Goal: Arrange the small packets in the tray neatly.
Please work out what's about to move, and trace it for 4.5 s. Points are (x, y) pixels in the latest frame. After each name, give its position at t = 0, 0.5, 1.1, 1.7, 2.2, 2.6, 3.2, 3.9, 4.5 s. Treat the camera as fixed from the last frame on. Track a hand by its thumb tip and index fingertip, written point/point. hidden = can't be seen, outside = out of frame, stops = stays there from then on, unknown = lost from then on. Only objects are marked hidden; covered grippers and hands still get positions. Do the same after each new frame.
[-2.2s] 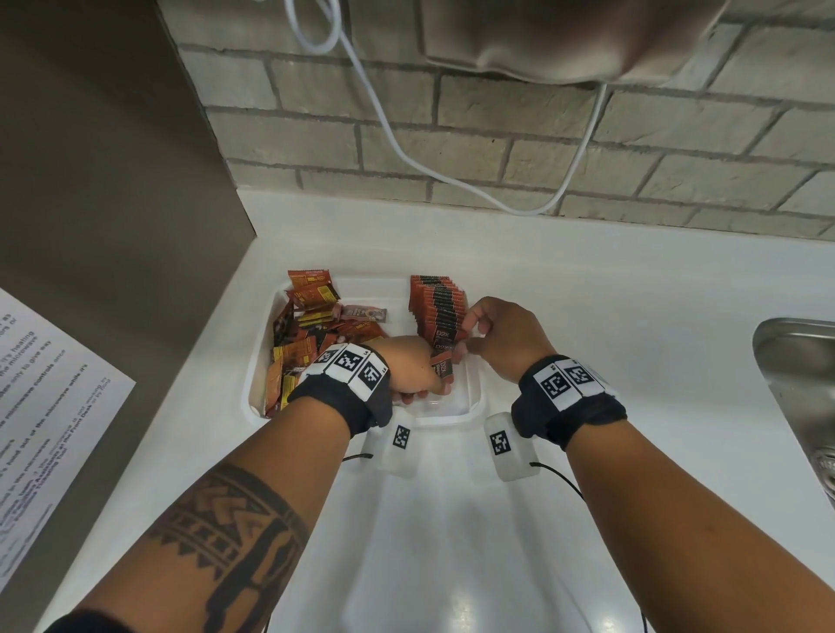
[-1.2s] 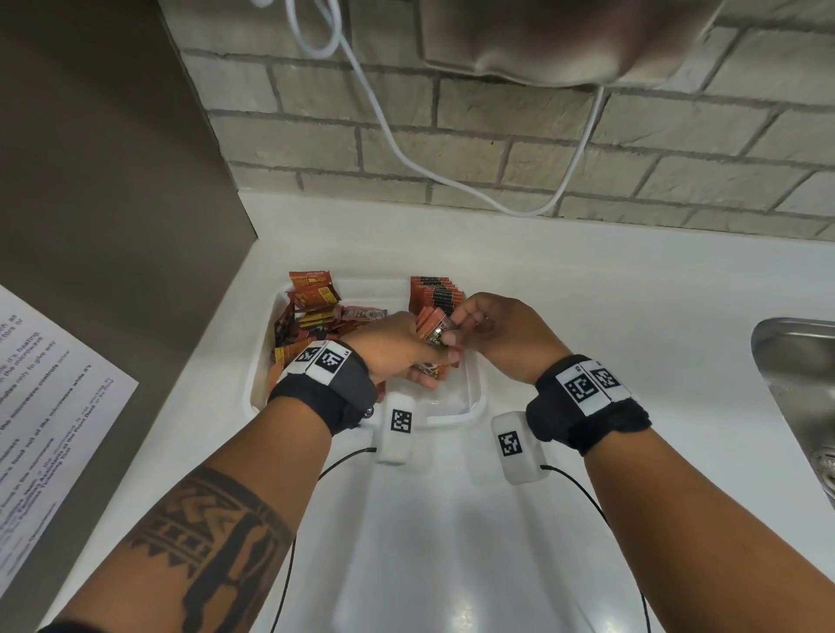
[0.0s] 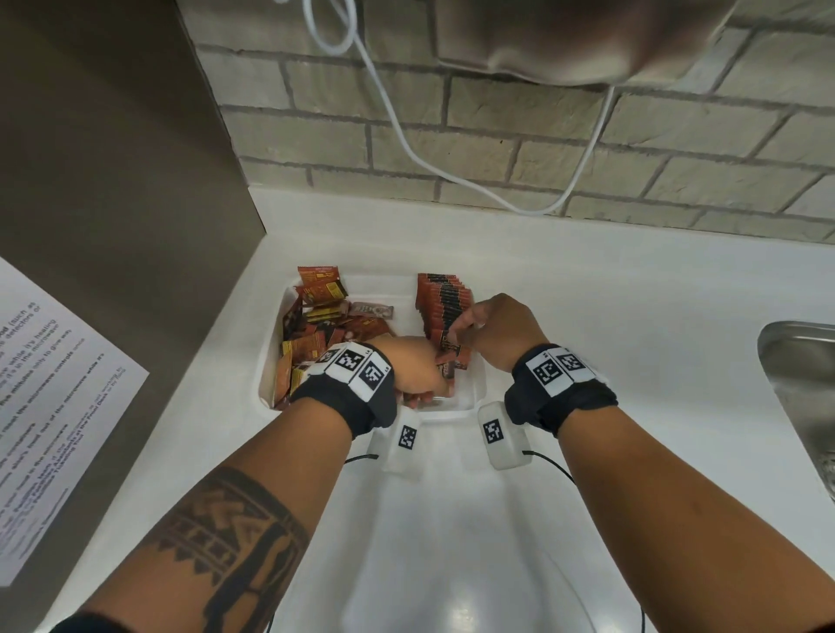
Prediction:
small stack of orange coffee packets: (442, 375) (450, 368) (451, 364) (450, 361) (446, 358) (432, 318) (414, 324) (451, 366) (452, 362)
orange and black coffee packet: hidden hidden hidden hidden hidden (446, 326) (449, 331) (457, 348) (458, 344)
left hand: (449, 389)/(429, 396) (462, 380)/(442, 386) (462, 382)/(441, 387) (459, 383)/(442, 386) (451, 384)/(443, 387) (462, 361)/(473, 341) (448, 359)/(433, 353) (456, 390)/(437, 399) (459, 384)/(439, 394)
right hand: (461, 332)/(453, 337) (458, 332)/(463, 327) (459, 339)/(462, 329) (465, 338)/(465, 329) (463, 337)/(468, 328) (462, 323)/(464, 314) (470, 312)/(466, 310) (465, 338)/(455, 339) (465, 343)/(458, 333)

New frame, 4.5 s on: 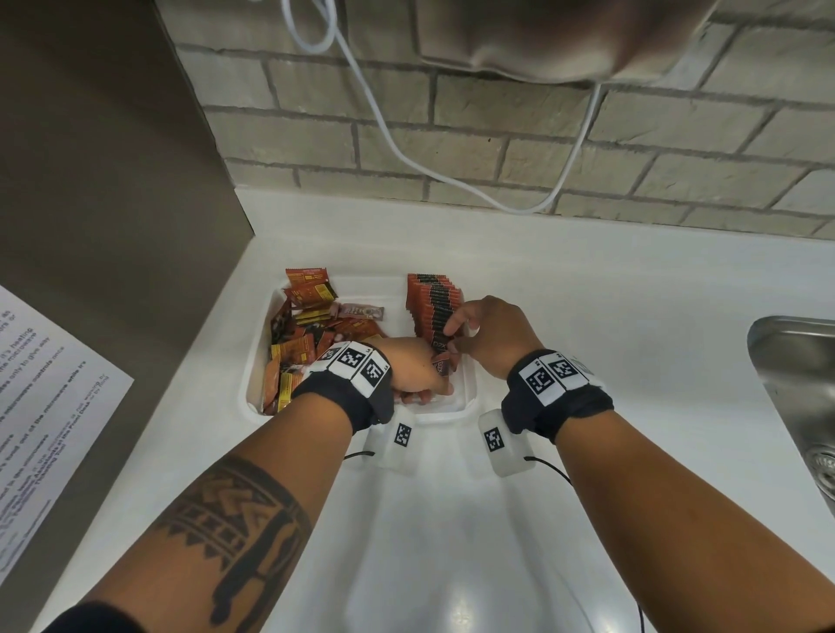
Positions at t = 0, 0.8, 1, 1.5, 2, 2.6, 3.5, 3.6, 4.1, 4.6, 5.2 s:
small stack of orange coffee packets: (442, 363) (434, 336) (439, 324) (440, 329) (446, 360) (449, 353) hidden hidden hidden hidden hidden
bunch of orange and yellow packets: hidden hidden hidden hidden hidden hidden hidden hidden (328, 357) (339, 347) (346, 325)
left hand: (450, 386)/(429, 395) (448, 370)/(457, 360) (453, 362)/(453, 341) (452, 376)/(434, 346) (434, 386)/(427, 387) (450, 391)/(442, 385) (369, 338)/(378, 346) (340, 332)/(357, 337) (317, 340)/(334, 336) (320, 345)/(337, 342) (334, 291)/(331, 323)
right hand: (455, 344)/(448, 334) (443, 331)/(447, 328) (449, 315)/(453, 313) (451, 309)/(452, 312) (459, 341)/(445, 352) (454, 350)/(449, 343) (418, 339)/(410, 348) (384, 369)/(393, 377) (346, 383)/(370, 382) (349, 369)/(377, 373) (359, 315)/(372, 326)

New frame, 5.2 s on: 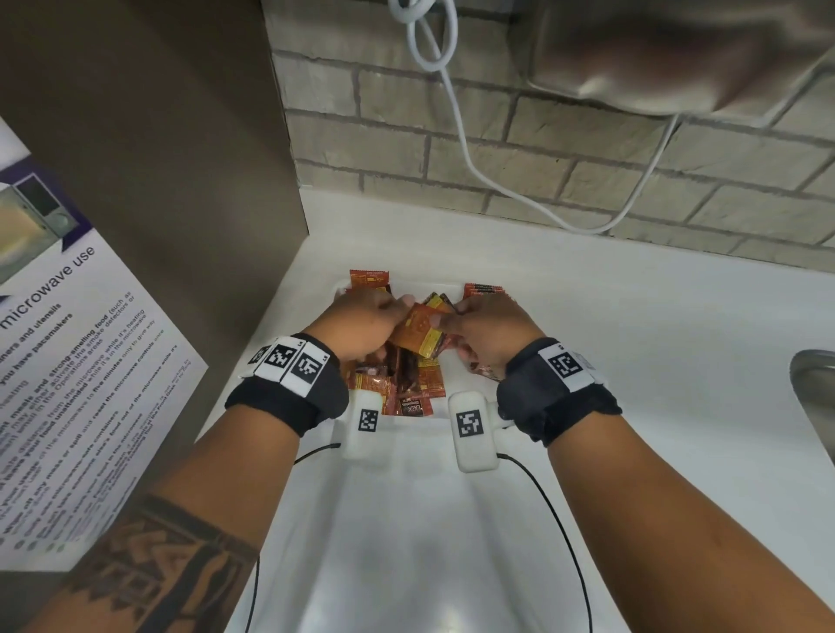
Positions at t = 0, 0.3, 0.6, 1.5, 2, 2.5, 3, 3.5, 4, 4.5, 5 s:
bunch of orange and yellow packets: (420, 329) (413, 326) (394, 345) (411, 387) (398, 382) (388, 380) (386, 383) (393, 377) (429, 329) (475, 332) (474, 330)
bunch of orange and black packets: (415, 392) (415, 392) (415, 392) (433, 401) (428, 400) (417, 396) (428, 389) (451, 373) (465, 322) (509, 329) (514, 328)
left hand: (412, 295)/(402, 325) (417, 304)/(418, 311) (399, 326)/(390, 314) (415, 366)/(409, 374) (397, 365)/(401, 358) (396, 349)/(399, 350) (389, 359)/(386, 369) (395, 356)/(394, 359) (426, 295)/(454, 296) (471, 308)/(488, 289) (479, 307)/(485, 291)
right hand: (433, 320)/(443, 331) (413, 314)/(423, 322) (433, 362)/(455, 383) (452, 390)/(460, 402) (434, 385)/(445, 390) (421, 387)/(427, 388) (442, 374)/(441, 375) (469, 349)/(468, 362) (487, 323)/(484, 322) (494, 320)/(506, 306) (472, 346)/(485, 317)

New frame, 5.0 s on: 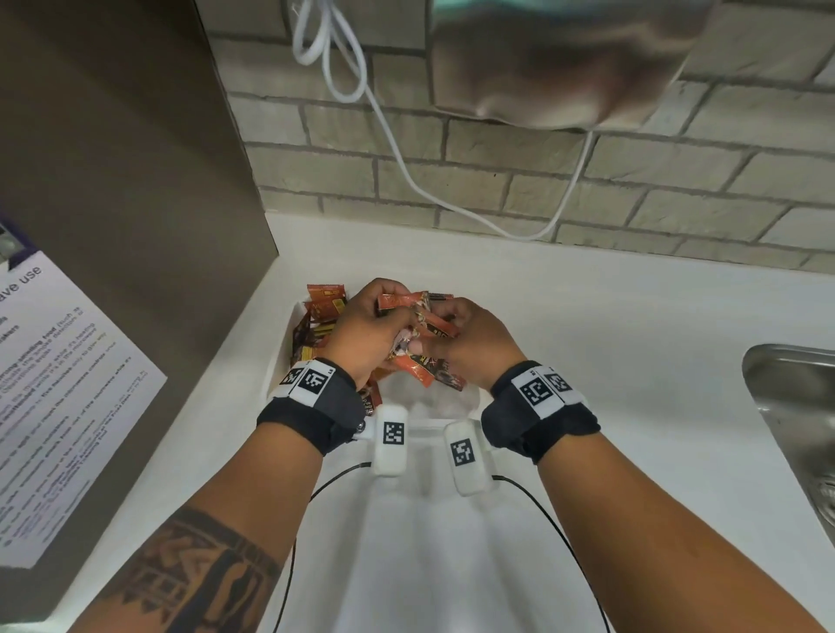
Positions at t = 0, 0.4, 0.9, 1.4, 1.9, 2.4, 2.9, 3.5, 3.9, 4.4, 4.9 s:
bunch of orange and yellow packets: (404, 332) (380, 321) (386, 342) (387, 336) (381, 335) (379, 325) (374, 327) (376, 321) stops
bunch of orange and black packets: (429, 326) (420, 320) (425, 317) (425, 310) (429, 316) (431, 321) (447, 303) (443, 314) (441, 317) (450, 308) (426, 320)
orange packet with yellow label: hidden hidden hidden hidden hidden (382, 323) (409, 301) (407, 325) hidden hidden hidden
orange packet with yellow label: hidden hidden hidden hidden hidden hidden hidden hidden (387, 317) (416, 304) (400, 312)
left hand: (410, 310)/(414, 295) (395, 315)/(388, 297) (405, 339)/(397, 314) (404, 341)/(396, 311) (400, 343)/(398, 318) (386, 323)/(393, 298) (376, 309)/(384, 300) (395, 314)/(397, 295) (386, 308)/(390, 288) (377, 299)/(387, 293) (393, 318)/(400, 292)
right hand: (404, 347)/(422, 321) (411, 331)/(435, 321) (407, 315)/(419, 306) (403, 313)/(415, 296) (401, 327)/(406, 305) (421, 348)/(409, 314) (418, 308)/(422, 297) (414, 303)/(424, 295) (427, 314)/(423, 295) (422, 308)/(427, 296) (400, 331)/(399, 311)

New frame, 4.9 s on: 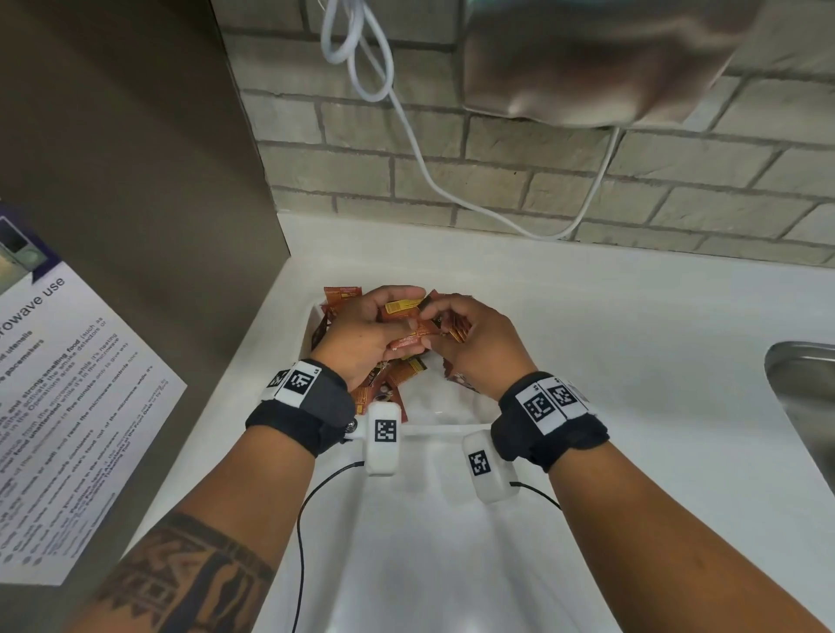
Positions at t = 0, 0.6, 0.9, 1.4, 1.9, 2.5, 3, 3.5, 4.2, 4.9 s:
bunch of orange and yellow packets: (404, 321) (400, 323) (403, 325) (397, 325) (395, 338) (388, 319) (398, 308) (432, 314) (444, 335) (434, 321)
bunch of orange and black packets: (454, 325) (452, 322) (457, 324) (460, 332) (477, 314) (463, 332) (466, 322) (462, 327) hidden hidden
orange packet with yellow label: hidden hidden hidden (397, 319) (436, 314) (421, 335) hidden hidden hidden hidden
left hand: (418, 323)/(425, 296) (417, 328)/(420, 297) (417, 333)/(427, 304) (410, 326)/(417, 295) (403, 309)/(406, 304) (422, 326)/(412, 293) (403, 302)/(392, 286) (447, 322)/(446, 275) (443, 358)/(472, 300) (453, 309)/(464, 289)
right hand: (427, 336)/(426, 316) (419, 334)/(427, 298) (420, 350)/(424, 311) (444, 333)/(433, 307) (443, 317)/(448, 301) (429, 322)/(439, 301) (450, 333)/(444, 289) (428, 316)/(419, 315) (431, 318)/(428, 320) (424, 333)/(435, 300)

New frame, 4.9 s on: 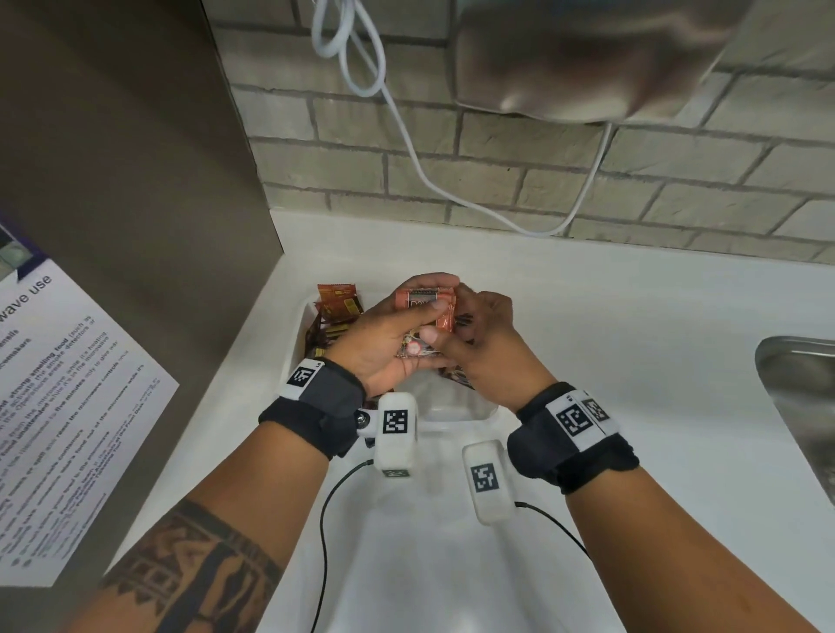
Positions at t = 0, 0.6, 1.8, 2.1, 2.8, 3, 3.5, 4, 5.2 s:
bunch of orange and yellow packets: (428, 317) (428, 331) (414, 358) (453, 385) (456, 391) (456, 391) (425, 372) (427, 357) (457, 393)
orange and black coffee packet: hidden (442, 334) (468, 366) (470, 369) (473, 369) (473, 368) (473, 370) (473, 370) hidden
orange and black coffee packet: hidden hidden hidden hidden hidden hidden hidden (445, 343) (469, 373)
left hand: (447, 305)/(458, 285) (456, 364)/(460, 314) (427, 378)/(436, 364) (451, 403)/(467, 392) (448, 414)/(447, 405) (449, 415)/(449, 405) (451, 388)/(445, 386) (452, 379)/(463, 352) (465, 417)/(472, 404)
right hand: (418, 330)/(430, 297) (452, 318)/(458, 300) (482, 347)/(477, 351) (469, 359)/(465, 362) (474, 358)/(468, 354) (474, 359)/(471, 352) (470, 352)/(472, 349) (458, 337)/(461, 325) (470, 361)/(463, 366)

